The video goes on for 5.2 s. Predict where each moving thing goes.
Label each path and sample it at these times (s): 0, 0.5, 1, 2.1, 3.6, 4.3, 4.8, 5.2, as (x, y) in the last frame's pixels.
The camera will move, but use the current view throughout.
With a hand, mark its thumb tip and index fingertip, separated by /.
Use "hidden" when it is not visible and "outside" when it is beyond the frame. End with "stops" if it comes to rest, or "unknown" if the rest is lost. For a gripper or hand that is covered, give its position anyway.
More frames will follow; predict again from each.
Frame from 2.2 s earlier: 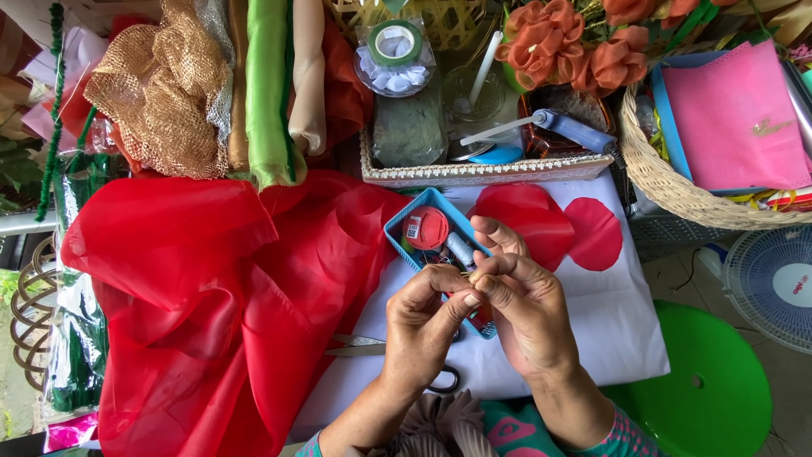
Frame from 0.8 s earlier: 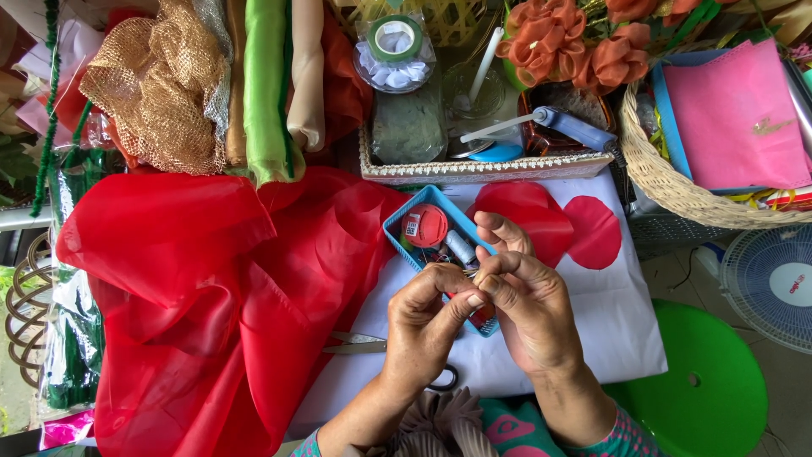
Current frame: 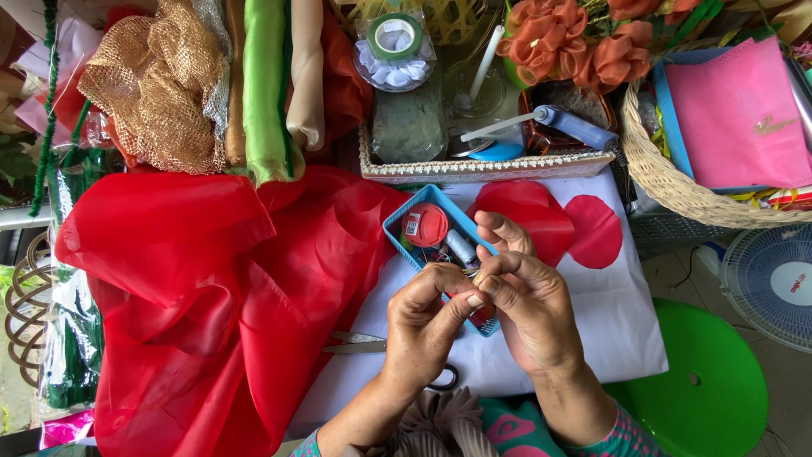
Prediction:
sewing needle with thin thread: (475, 279) (472, 279) (469, 280) (469, 277) (464, 277) (468, 283) (467, 292) (468, 294)
left hand: (481, 294)/(474, 302) (479, 294)/(472, 302) (477, 294)/(469, 301) (475, 291)/(470, 297) (475, 295)/(471, 301) (478, 300)/(475, 303) (480, 307)/(462, 285) (480, 311)/(462, 296)
right hand: (486, 282)/(485, 288) (483, 281)/(483, 287) (481, 281)/(480, 287) (480, 279)/(482, 283) (478, 283)/(476, 282) (483, 288)/(479, 286) (480, 294)/(478, 302) (481, 297)/(477, 303)

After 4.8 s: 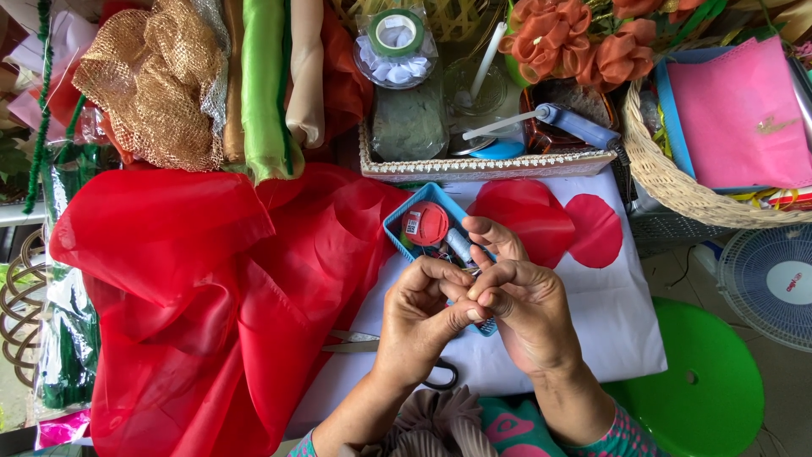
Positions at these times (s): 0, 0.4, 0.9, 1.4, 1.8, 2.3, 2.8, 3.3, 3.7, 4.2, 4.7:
sewing needle with thin thread: (469, 292) (471, 295) (475, 291) (463, 302) (458, 278) (462, 276) (466, 272) (467, 281) (462, 281) (462, 276) (466, 290)
left hand: (483, 307)/(464, 285) (483, 311)/(464, 296) (466, 304)/(468, 287) (451, 295)/(455, 304) (443, 286)/(447, 292) (471, 296)/(455, 281) (455, 281)/(455, 275) (460, 287)/(459, 276) (456, 279)/(455, 284) (437, 276)/(440, 272) (463, 302)/(462, 288)
right hand: (483, 294)/(481, 302) (484, 297)/(479, 304) (478, 294)/(480, 303) (476, 304)/(466, 308) (479, 292)/(472, 294) (474, 286)/(471, 283) (481, 277)/(479, 273) (476, 288)/(476, 281) (466, 294)/(473, 274) (489, 279)/(489, 272) (475, 295)/(476, 290)

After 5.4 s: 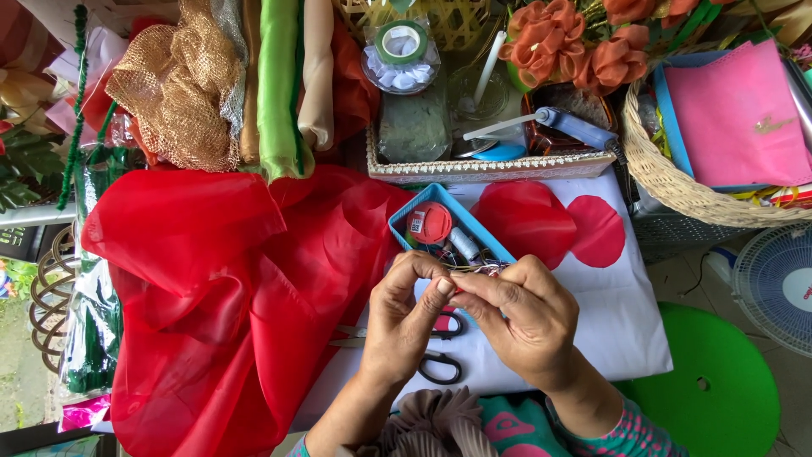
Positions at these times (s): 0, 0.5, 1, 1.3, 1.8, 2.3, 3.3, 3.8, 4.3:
sewing needle with thin thread: (453, 282) (465, 268) (470, 275) (471, 278) (477, 282) (485, 286) (492, 286) stops
left hand: (449, 280)/(447, 292) (450, 277)/(452, 277) (474, 291)/(468, 291) (477, 291)/(470, 295) (481, 294)/(475, 292) (488, 296)/(481, 295) (497, 295)/(487, 297) stops
right hand: (454, 294)/(463, 271) (483, 277)/(480, 268) (482, 272)/(479, 278) (482, 272)/(478, 284) (486, 272)/(480, 287) (493, 274)/(489, 290) (497, 276)/(499, 289) stops

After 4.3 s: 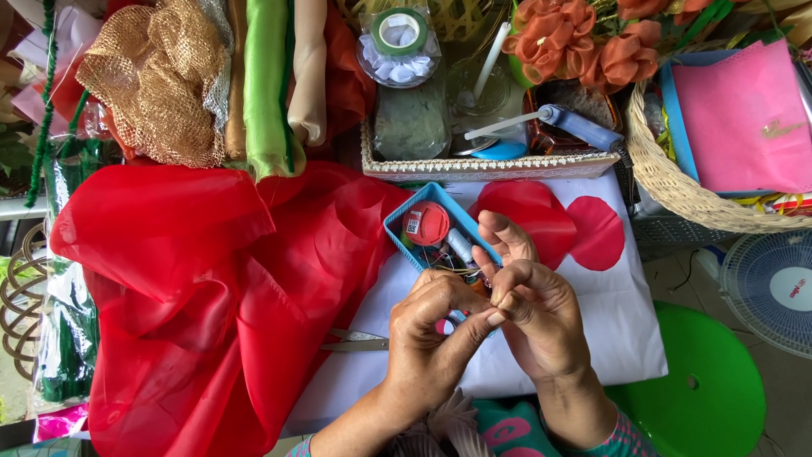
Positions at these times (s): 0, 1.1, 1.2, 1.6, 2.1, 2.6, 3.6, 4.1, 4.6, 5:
sewing needle with thin thread: (497, 303) (496, 302) (496, 302) (493, 301) (493, 299) (494, 301) (492, 299) (490, 296) (490, 292) (488, 288)
left hand: (504, 315)/(492, 317) (502, 309)/(492, 311) (502, 309)/(492, 310) (500, 307)/(490, 309) (498, 306)/(488, 307) (501, 307)/(490, 309) (499, 306)/(487, 309) (495, 304)/(485, 305) stops
right hand: (502, 296)/(504, 307) (502, 293)/(503, 303) (502, 292)/(503, 303) (500, 291)/(501, 300) (499, 290)/(500, 300) (501, 292)/(502, 301) (500, 292)/(499, 299) (496, 291)/(497, 294) (501, 281)/(493, 292) (499, 280)/(492, 287)

